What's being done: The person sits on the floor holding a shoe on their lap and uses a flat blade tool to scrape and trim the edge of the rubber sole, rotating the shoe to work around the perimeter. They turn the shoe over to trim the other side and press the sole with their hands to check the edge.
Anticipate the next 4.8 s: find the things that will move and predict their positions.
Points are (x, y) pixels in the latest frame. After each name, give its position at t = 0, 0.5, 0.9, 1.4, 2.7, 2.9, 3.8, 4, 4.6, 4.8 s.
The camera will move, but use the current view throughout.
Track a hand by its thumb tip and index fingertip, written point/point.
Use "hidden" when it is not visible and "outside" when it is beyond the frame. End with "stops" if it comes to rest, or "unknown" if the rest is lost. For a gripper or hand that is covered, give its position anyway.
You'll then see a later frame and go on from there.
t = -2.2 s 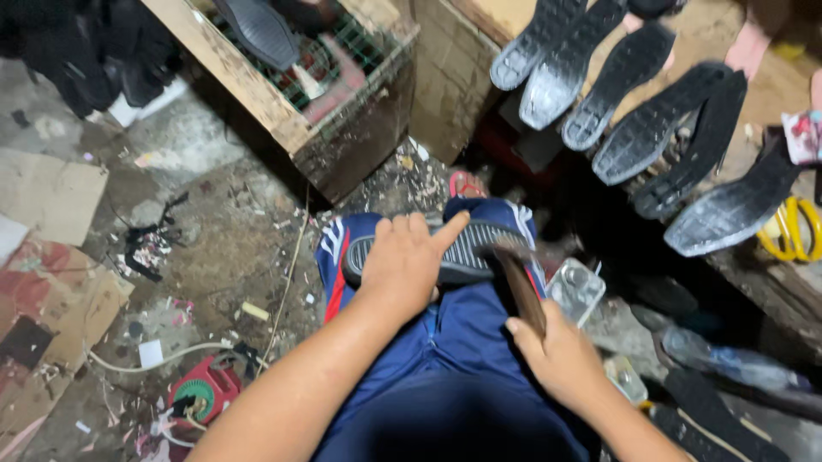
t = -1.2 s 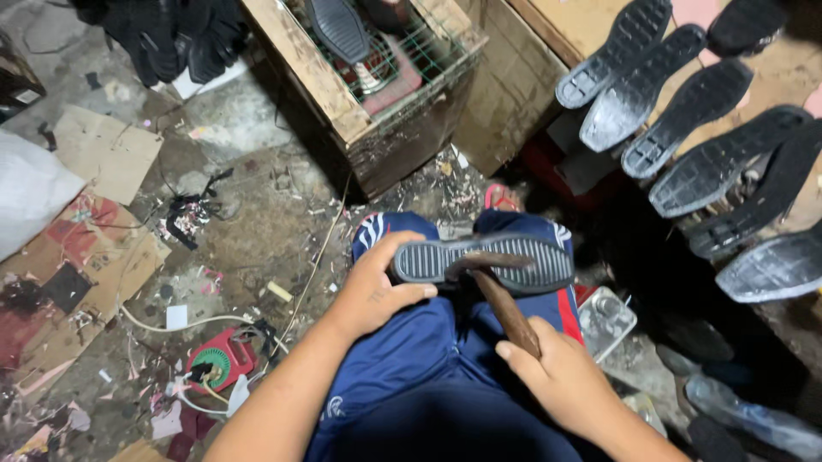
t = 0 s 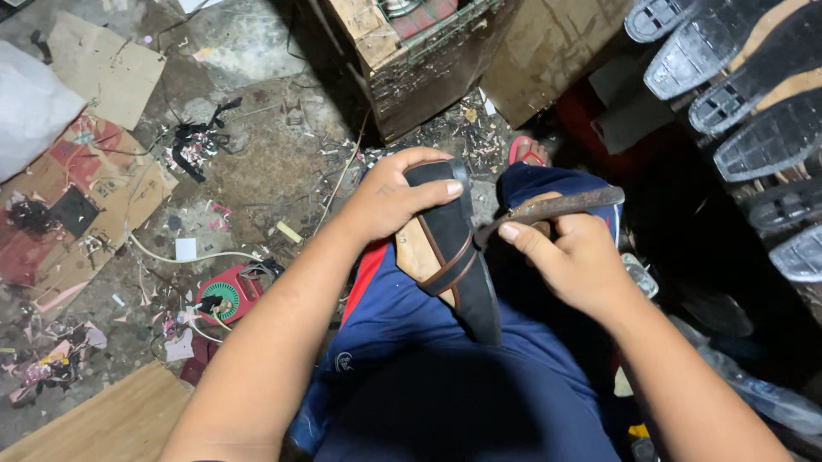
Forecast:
black strap shoe on wooden last: (447, 246) (442, 247) (432, 249) (432, 250) (424, 196) (451, 235) (494, 297) (496, 295) (500, 304) (505, 313)
cobbler's hammer with flat metal head and wooden handle: (546, 210) (505, 171) (530, 203) (517, 197) (582, 258) (623, 334) (586, 382) (587, 377) (623, 377) (664, 357)
left hand: (455, 194)/(455, 168) (451, 194)/(451, 166) (424, 166)/(432, 156) (433, 175)/(435, 162) (440, 243)/(428, 141) (475, 291)/(460, 187) (481, 345)/(514, 244) (485, 335)/(524, 247) (483, 334)/(531, 255) (483, 341)/(539, 267)
right hand: (511, 236)/(517, 231) (474, 211)/(499, 195) (498, 215)/(499, 228) (479, 222)/(492, 221) (508, 251)/(536, 250) (529, 301)/(582, 298) (540, 350)/(584, 358) (554, 343)/(610, 354) (567, 358)/(610, 341) (575, 355)/(648, 345)

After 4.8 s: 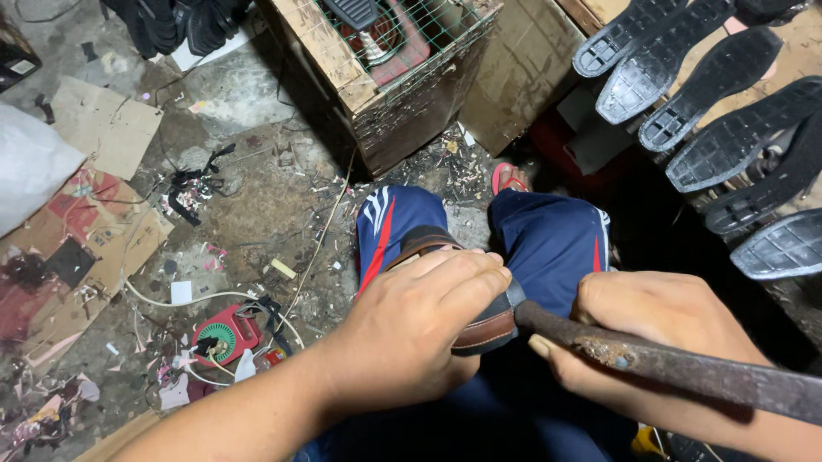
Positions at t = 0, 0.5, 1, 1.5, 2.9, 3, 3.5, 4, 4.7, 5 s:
black strap shoe on wooden last: (480, 323) (412, 247) (434, 284) (425, 281) (443, 304) (447, 300) (434, 295) (447, 302) (482, 271) (483, 268)
cobbler's hammer with flat metal head and wooden handle: (629, 355) (564, 370) (565, 303) (607, 352) (540, 341) (557, 333) (539, 300) (564, 339) (573, 359) (566, 357)
left hand: (464, 352)/(505, 279) (466, 354)/(504, 287) (473, 327)/(459, 240) (470, 310)/(446, 226) (477, 313)/(454, 238) (484, 324)/(445, 231) (489, 369)/(454, 289) (411, 292)/(459, 275) (466, 252)/(495, 247) (468, 251)/(496, 248)
right hand: (552, 362)/(614, 345) (548, 366)/(584, 339) (536, 301)/(536, 281) (563, 355)/(595, 294) (490, 331)/(503, 275) (509, 321)/(532, 257) (496, 304)/(512, 242) (504, 342)/(531, 274) (532, 352)/(538, 318) (526, 342)/(528, 312)

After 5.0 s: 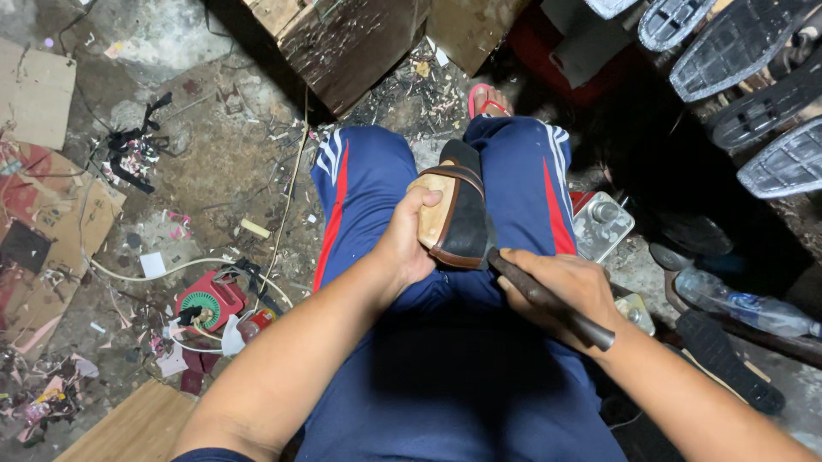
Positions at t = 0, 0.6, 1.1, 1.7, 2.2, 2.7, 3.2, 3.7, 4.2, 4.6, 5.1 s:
black strap shoe on wooden last: (457, 209) (456, 203) (456, 191) (462, 188) (469, 185) (470, 184) (469, 184) (333, 176) (307, 180) stops
cobbler's hammer with flat metal head and wooden handle: (550, 300) (555, 292) (546, 288) (548, 290) (542, 279) (542, 282) (541, 264) (499, 263) (435, 246) (424, 240) (425, 240)
left hand: (438, 193)/(472, 185) (439, 203)/(473, 191) (443, 200)/(473, 188) (440, 190)/(467, 189) (456, 196)/(470, 188) (458, 199)/(470, 187) (461, 196)/(473, 187) (337, 208)/(329, 165) (315, 212)/(313, 178) (313, 208)/(313, 173) (312, 203)/(308, 168)
right hand: (507, 287)/(508, 256) (513, 289)/(509, 261) (506, 287)/(499, 258) (505, 287)/(503, 258) (503, 281)/(498, 258) (502, 278)/(499, 250) (501, 262)/(498, 243) (451, 261)/(449, 220) (400, 247)/(400, 208) (390, 239)/(395, 201) (389, 234)/(392, 199)

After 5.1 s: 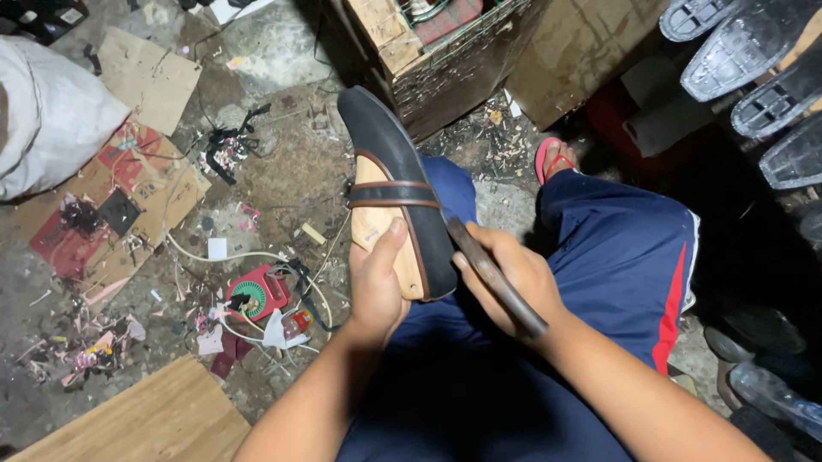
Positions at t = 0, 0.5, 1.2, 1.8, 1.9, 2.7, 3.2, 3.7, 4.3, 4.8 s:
black strap shoe on wooden last: (397, 196) (390, 205) (394, 192) (394, 191) (397, 189) (396, 189) (394, 196) (420, 222) (504, 288) (506, 372)
cobbler's hammer with flat metal head and wooden handle: (495, 276) (515, 297) (496, 276) (507, 302) (508, 295) (502, 285) (505, 298) (545, 273) (648, 333) outside
left hand: (399, 223)/(400, 192) (374, 210)/(394, 191) (390, 207)/(398, 185) (391, 211)/(396, 184) (393, 208)/(399, 184) (393, 204)/(399, 184) (379, 198)/(397, 185) (390, 217)/(424, 196) outside/(503, 380) outside/(599, 392)
right hand: (461, 264)/(471, 232) (479, 285)/(492, 250) (462, 270)/(472, 238) (470, 279)/(478, 249) (471, 278)/(482, 249) (465, 270)/(477, 240) (471, 275)/(483, 251) (500, 272)/(521, 213) (595, 328)/(606, 265) outside/(661, 383)

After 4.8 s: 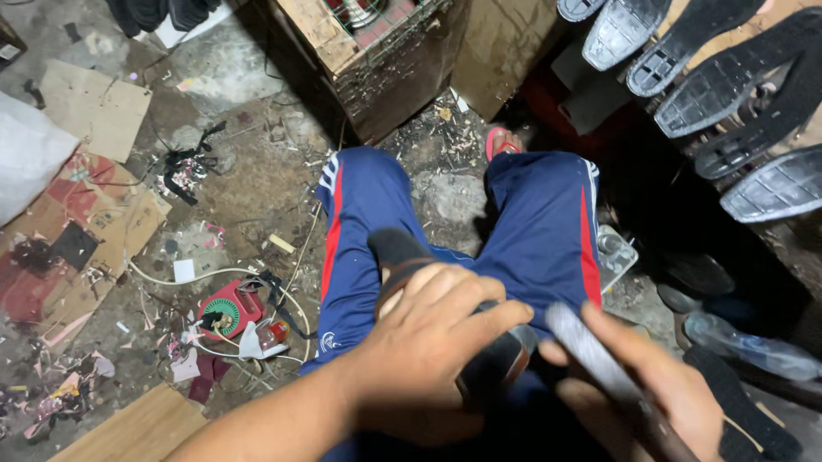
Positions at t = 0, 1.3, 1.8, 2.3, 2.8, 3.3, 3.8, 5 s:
cobbler's hammer with flat metal head and wooden handle: (623, 389) (581, 402) (561, 387) (566, 395) (566, 390) (560, 386) (555, 386) (555, 375)
left hand: (489, 397)/(525, 315) (499, 370)/(504, 317) (498, 368)/(513, 312) (499, 358)/(504, 317) (500, 377)/(510, 318) (502, 374)/(511, 316) (500, 379)/(512, 315) (496, 367)/(506, 303)
right hand: (567, 386)/(586, 309) (536, 384)/(545, 332) (516, 361)/(519, 312) (528, 374)/(524, 324) (518, 362)/(512, 318) (524, 366)/(517, 317) (510, 371)/(496, 331) (513, 355)/(509, 316)

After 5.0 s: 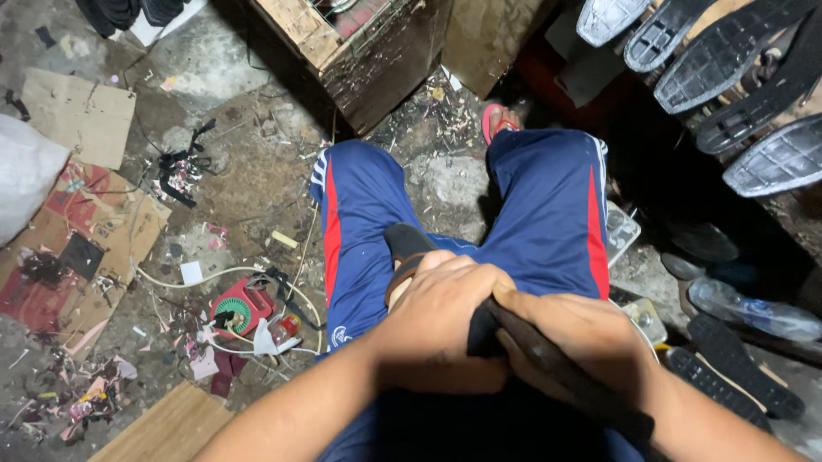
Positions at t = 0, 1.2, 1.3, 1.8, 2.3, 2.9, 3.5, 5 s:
black strap shoe on wooden last: (462, 311) (475, 242) stops
cobbler's hammer with flat metal head and wooden handle: (559, 363) (579, 317) (580, 335) (569, 335) (561, 326) (561, 333) stops
left hand: (501, 361)/(507, 298) (477, 197)/(471, 196) (478, 199)/(476, 203) (475, 204)/(470, 197) (477, 207)/(463, 183) (478, 206)/(452, 181) (480, 208)/(466, 186) (474, 205)/(467, 192)
right hand: (518, 345)/(512, 308) (537, 300)/(560, 254) (541, 315)/(563, 278) (532, 320)/(542, 283) (528, 309)/(536, 280) (529, 307)/(536, 282) (526, 307)/(531, 279) (532, 315)/(536, 289)

